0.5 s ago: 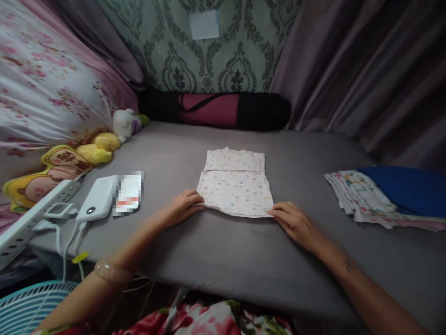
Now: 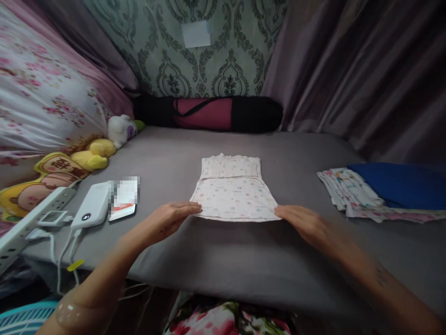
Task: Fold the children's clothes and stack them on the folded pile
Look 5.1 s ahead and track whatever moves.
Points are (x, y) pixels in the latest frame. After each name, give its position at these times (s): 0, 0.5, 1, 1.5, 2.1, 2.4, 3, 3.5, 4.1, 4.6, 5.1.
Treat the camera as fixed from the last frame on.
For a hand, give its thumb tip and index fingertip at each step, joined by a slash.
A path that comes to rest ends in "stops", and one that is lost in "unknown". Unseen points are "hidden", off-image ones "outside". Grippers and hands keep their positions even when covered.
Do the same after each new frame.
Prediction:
white patterned children's garment: (232, 189) (233, 185) (232, 177) stops
left hand: (186, 217)/(202, 213) (197, 184)/(197, 185) (202, 166)/(205, 164) (204, 166)/(203, 165) (199, 166)/(197, 164) (227, 171)/(225, 166) (231, 177)/(229, 168) (228, 173)/(227, 165) (230, 174)/(226, 165) (220, 172)/(221, 166) (226, 173)/(225, 165)
right hand: (295, 221)/(274, 217) (277, 189)/(273, 188) (264, 165)/(262, 165) (262, 166)/(265, 169) (264, 167)/(266, 165) (243, 172)/(240, 163) (233, 176)/(230, 167) (231, 174)/(230, 164) (235, 172)/(236, 162) (228, 175)/(230, 165) (230, 174)/(231, 163)

